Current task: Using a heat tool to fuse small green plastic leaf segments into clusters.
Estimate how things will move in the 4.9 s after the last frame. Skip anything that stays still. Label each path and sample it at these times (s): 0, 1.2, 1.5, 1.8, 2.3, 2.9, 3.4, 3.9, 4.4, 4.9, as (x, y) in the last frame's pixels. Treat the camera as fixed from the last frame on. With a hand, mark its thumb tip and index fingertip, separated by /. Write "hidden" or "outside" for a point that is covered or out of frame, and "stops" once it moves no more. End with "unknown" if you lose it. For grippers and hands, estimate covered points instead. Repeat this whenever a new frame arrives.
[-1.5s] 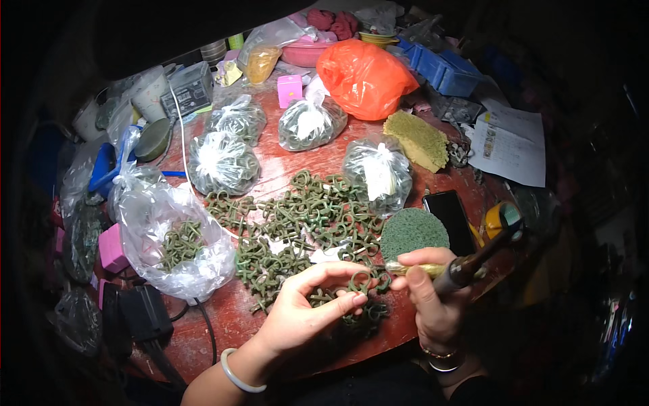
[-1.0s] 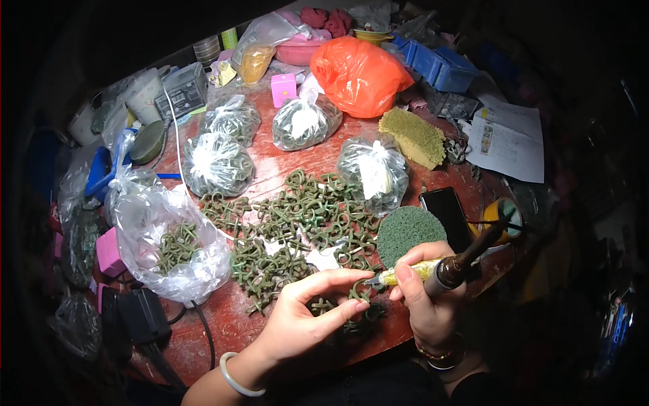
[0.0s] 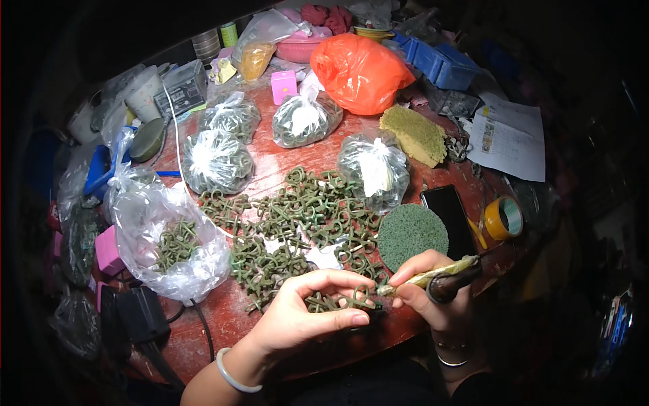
soldering iron with gray handle: (444, 288) (377, 291) (455, 283) (451, 270) (453, 254) (443, 303) (438, 302) (450, 294) (422, 299) (379, 274)
yellow-wrapped trimming knife: (431, 278) (413, 283) (429, 274) (422, 275) (424, 267) (424, 291) (415, 291) (422, 285) (426, 286) (416, 280)
small green ring piece: (363, 298) (359, 302) (364, 287) (364, 294) (361, 292) (352, 289) stops
left hand: (363, 320)/(367, 285) (364, 318)/(365, 296) (350, 297)/(362, 287) (354, 302)/(367, 284) (356, 308)/(366, 279) (352, 305)/(353, 277) unknown
right hand: (396, 294)/(399, 282) (372, 288)/(370, 266) (396, 282)/(401, 264) (399, 283)/(398, 274) (406, 271)/(402, 270) (394, 301)/(392, 284) (392, 297)/(391, 281) (399, 289)/(398, 274) (386, 288)/(387, 277) (374, 278)/(382, 256)

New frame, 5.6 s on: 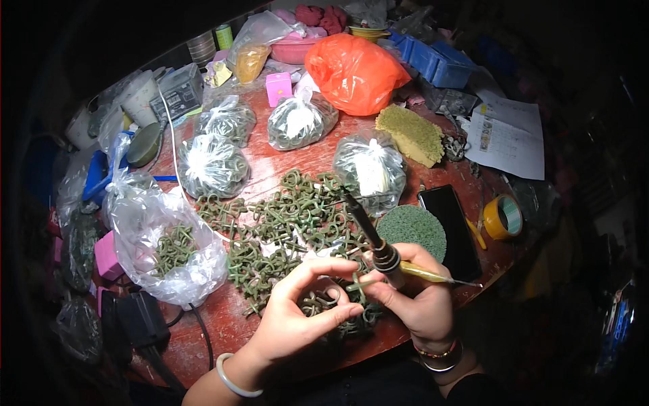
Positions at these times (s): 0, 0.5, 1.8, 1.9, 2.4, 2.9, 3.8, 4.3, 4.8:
soldering iron with gray handle: (385, 257) (397, 277) (405, 300) (405, 300) (404, 299) (434, 278) (435, 292) (408, 305) (407, 305)
yellow-wrapped trimming knife: (421, 272) (425, 287) (435, 307) (435, 307) (435, 306) (463, 294) (462, 302) (438, 313) (437, 313)
small green ring piece: (359, 288) (351, 288) (344, 280) (344, 280) (343, 279) (342, 279) (343, 281) stops
left hand: (355, 308)/(353, 274) (352, 302)/(346, 279) (349, 294)/(333, 279) unknown
right hand: (369, 291)/(374, 262) (376, 291)/(389, 264) (406, 313)/(419, 298) (405, 313)/(418, 298) (404, 313)/(418, 298) (439, 293)/(452, 283) (434, 306)/(448, 292) (408, 318)/(422, 305) (407, 318)/(420, 305)

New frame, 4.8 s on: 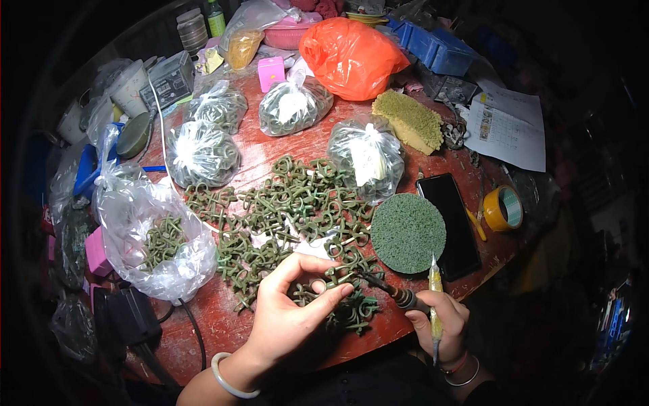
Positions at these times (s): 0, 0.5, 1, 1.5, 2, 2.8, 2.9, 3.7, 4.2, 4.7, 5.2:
soldering iron with gray handle: (405, 298) (408, 302) (410, 299) (369, 227) (348, 232) (367, 245) (366, 247) (372, 250) (422, 254) (430, 310) (419, 316)
yellow-wrapped trimming knife: (436, 307) (438, 306) (437, 305) (413, 254) (395, 258) (411, 267) (410, 266) (413, 267) (435, 263) (432, 291) (418, 300)
small green ring piece: (343, 275) (339, 280) (341, 280) (317, 278) (314, 281) hidden hidden hidden hidden hidden hidden
left hand: (346, 291)/(335, 269) (326, 291)/(330, 270) (328, 292)/(331, 271) (327, 286)/(314, 270) (333, 285)/(325, 275) (342, 287)/(331, 278) (345, 289)/(332, 280) (347, 293)/(333, 285) (344, 293)/(344, 274) (333, 285)/(341, 273) (333, 287)/(327, 274)
right hand: (405, 312)/(419, 298) (407, 315)/(420, 301) (406, 311)/(420, 297) (382, 263)/(394, 240) (372, 265)/(376, 242) (372, 276)/(386, 258) (373, 277)/(386, 258) (375, 281)/(388, 260) (392, 272)/(408, 234) (391, 301)/(384, 284) (375, 308)/(380, 286)

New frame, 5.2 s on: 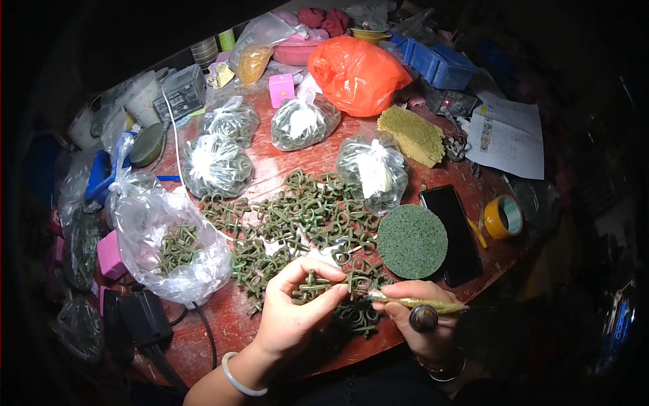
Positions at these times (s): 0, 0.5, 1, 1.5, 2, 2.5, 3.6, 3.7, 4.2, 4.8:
soldering iron with gray handle: (423, 318) (421, 312) (392, 294) (456, 301) (449, 285) (452, 281) (450, 287) (449, 295) (447, 305) (432, 322)
yellow-wrapped trimming knife: (422, 302) (425, 299) (418, 292) (444, 282) (438, 274) (429, 280) (440, 279) (439, 283) (438, 291) (428, 303)
small green ring piece: (356, 283) (357, 283) (361, 292) (368, 296) (367, 297) (367, 297) (363, 289) (362, 287) (360, 283) (354, 288)
handful of green ring pieces: (310, 288) (311, 290) (320, 295) (324, 295) (323, 298) (322, 297) (324, 295) (322, 293) stops
left hand: (342, 292)/(337, 279) (344, 291)/(338, 278) (354, 298)/(354, 279) (355, 297)/(358, 285) (359, 307)/(366, 286) (357, 301)/(366, 281) (359, 304)/(365, 273) (353, 300)/(360, 270) (347, 284)/(357, 264) (341, 292)/(357, 277)
right hand: (382, 311)/(386, 290) (385, 300)/(391, 285) (379, 290)/(384, 270) (404, 287)/(407, 274) (406, 279)/(409, 269) (398, 293)/(403, 280) (410, 281)/(415, 268) (405, 290)/(413, 275) (400, 297)/(413, 283) (388, 311)/(395, 294)

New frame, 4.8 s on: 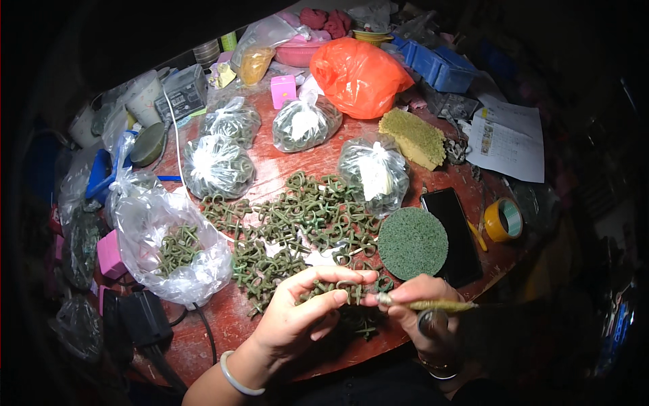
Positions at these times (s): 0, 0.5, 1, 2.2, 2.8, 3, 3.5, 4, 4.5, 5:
soldering iron with gray handle: (432, 324) (430, 304) (429, 328) (413, 318) (434, 304) (445, 291) (399, 303) (432, 300) (426, 324) (445, 309)
yellow-wrapped trimming knife: (428, 304) (426, 291) (423, 308) (428, 296) (434, 289) (428, 288) (413, 296) (426, 288) (423, 302) (432, 293)
small green ring piece: (355, 290) (348, 287) (351, 286) (358, 297) (365, 305) (364, 306) (354, 298) stops
handful of green ring pieces: (318, 292) (313, 289) (317, 292) (326, 303) (328, 305) (328, 306) (325, 302) (321, 297) stops
left hand: (342, 294)/(358, 279) (335, 289)/(353, 272) (345, 300)/(355, 269) (363, 309)/(362, 283) (368, 320)/(362, 298) (365, 321)/(362, 298) (363, 316)/(357, 292) (358, 306)/(356, 281) stops
right hand: (389, 313)/(395, 296) (388, 300)/(394, 285) (382, 313)/(391, 295) (381, 299)/(391, 286) (387, 307)/(393, 294) (395, 302)/(401, 294) (375, 303)/(378, 284) (388, 288)/(394, 275) (382, 305)/(390, 290) (395, 299)/(403, 281)

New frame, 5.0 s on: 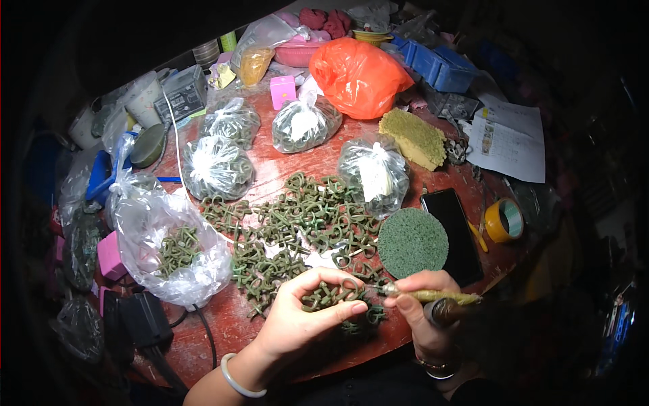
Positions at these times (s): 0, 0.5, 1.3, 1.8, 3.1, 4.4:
soldering iron with gray handle: (444, 311) (425, 297) (419, 310) (442, 285) (434, 317) (391, 255)
yellow-wrapped trimming knife: (431, 294) (436, 287) (425, 291) (421, 283) (435, 298) (420, 272)
handful of green ring pieces: (319, 298) (327, 305) (330, 325) (328, 329) (328, 324) (322, 308)
left hand: (358, 309)/(353, 285) (366, 321)/(366, 293) (345, 300)/(368, 314) (339, 302)/(369, 323) (330, 292)/(352, 322) (363, 315)/(364, 278)
right hand: (394, 301)/(403, 283) (384, 295)/(394, 279) (381, 305)/(390, 289) (389, 297)/(397, 283) (389, 304)/(394, 294) (376, 288)/(380, 263)

